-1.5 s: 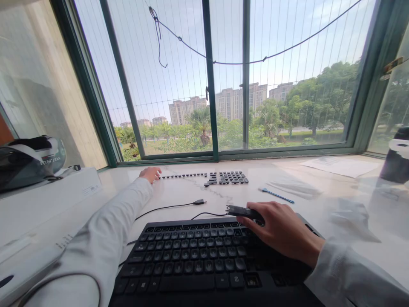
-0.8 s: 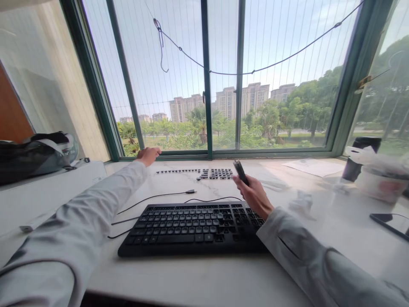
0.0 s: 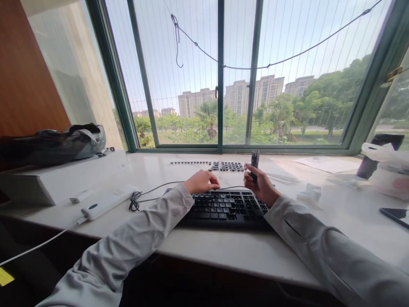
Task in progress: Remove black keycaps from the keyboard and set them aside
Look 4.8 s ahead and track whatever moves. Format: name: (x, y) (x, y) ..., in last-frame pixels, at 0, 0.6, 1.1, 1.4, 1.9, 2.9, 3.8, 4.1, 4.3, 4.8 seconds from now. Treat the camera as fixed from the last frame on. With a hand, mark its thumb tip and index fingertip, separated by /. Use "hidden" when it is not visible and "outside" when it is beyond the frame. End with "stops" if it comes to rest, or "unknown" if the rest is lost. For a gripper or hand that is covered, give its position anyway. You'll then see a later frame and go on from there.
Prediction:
black keycap puller tool: (254, 167) (235, 169) (236, 171) (235, 171) (232, 169) (229, 169) (228, 172) (228, 173) (225, 175) (243, 161)
left hand: (222, 187)/(219, 189) (221, 193)/(221, 192) (224, 192)/(222, 192) (222, 192)/(220, 193) (219, 191)/(218, 193) (221, 196)/(220, 196) (222, 196)/(220, 197) (222, 196)/(219, 197) (221, 196)/(217, 197) (223, 182)/(221, 182)
right hand: (244, 165)/(247, 170) (224, 164)/(228, 175) (225, 165)/(229, 176) (225, 165)/(227, 176) (222, 166)/(226, 175) (216, 168)/(225, 180) (216, 173)/(224, 185) (216, 174)/(223, 184) (213, 176)/(221, 186) (229, 162)/(234, 172)

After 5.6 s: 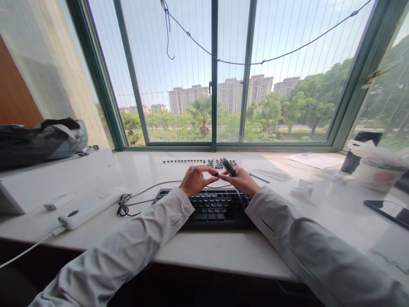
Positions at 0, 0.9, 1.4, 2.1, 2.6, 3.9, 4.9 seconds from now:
black keycap puller tool: (229, 168) (230, 177) (230, 178) (228, 179) (228, 179) (228, 171) (228, 167)
black keycap: (216, 174) (191, 160) (197, 161) (203, 161) (203, 161) hidden hidden
left hand: (220, 178)/(219, 174) (193, 164)/(190, 162) (200, 161)/(198, 159) (203, 164)/(201, 161) (203, 164)/(201, 161) (209, 164)/(206, 164) (218, 188)/(216, 187)
right hand: (219, 175)/(220, 179) (240, 179)/(238, 178) (240, 179)/(238, 179) (239, 180)/(237, 180) (238, 181)/(236, 181) (232, 173)/(231, 173) (216, 164)/(220, 168)

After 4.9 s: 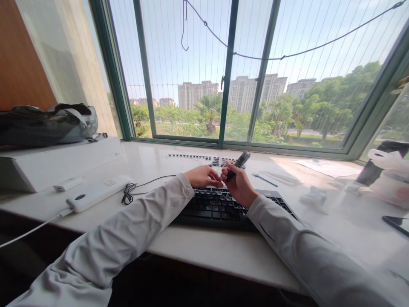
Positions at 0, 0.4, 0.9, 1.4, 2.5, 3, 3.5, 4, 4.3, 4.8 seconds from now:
black keycap puller tool: (238, 165) (238, 168) (234, 168) (227, 163) (229, 169) (229, 168) (227, 170) (241, 160) (232, 167) (232, 168)
left hand: (225, 187)/(222, 186) (221, 189)/(219, 186) (220, 192)/(217, 191) (217, 194)/(215, 192) (219, 196)/(217, 195) (219, 196)/(217, 194) (218, 196)/(216, 194) (221, 183)/(219, 181) (221, 176)/(220, 174) (224, 180)/(222, 175)
right hand: (225, 162)/(228, 166) (225, 165)/(228, 166) (221, 167)/(224, 169) (216, 161)/(220, 172) (216, 164)/(223, 181) (216, 165)/(223, 180) (213, 166)/(221, 181) (228, 162)/(230, 171) (223, 175)/(224, 177) (224, 176)/(223, 178)

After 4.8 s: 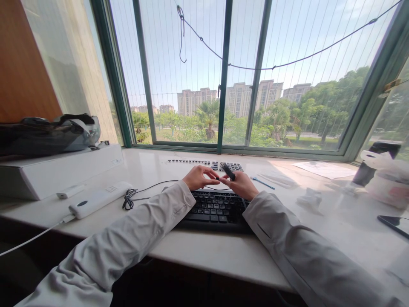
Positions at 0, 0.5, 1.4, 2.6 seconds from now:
black keycap puller tool: (229, 172) (223, 180) (225, 175) (223, 178)
black keycap: (218, 178) (212, 178) (203, 172) hidden
left hand: (221, 184)/(219, 179) (213, 182)/(213, 181) (206, 173)/(203, 174) unknown
right hand: (221, 180)/(221, 182) (226, 181)/(228, 184) (227, 178)/(231, 176) (228, 182)/(230, 183)

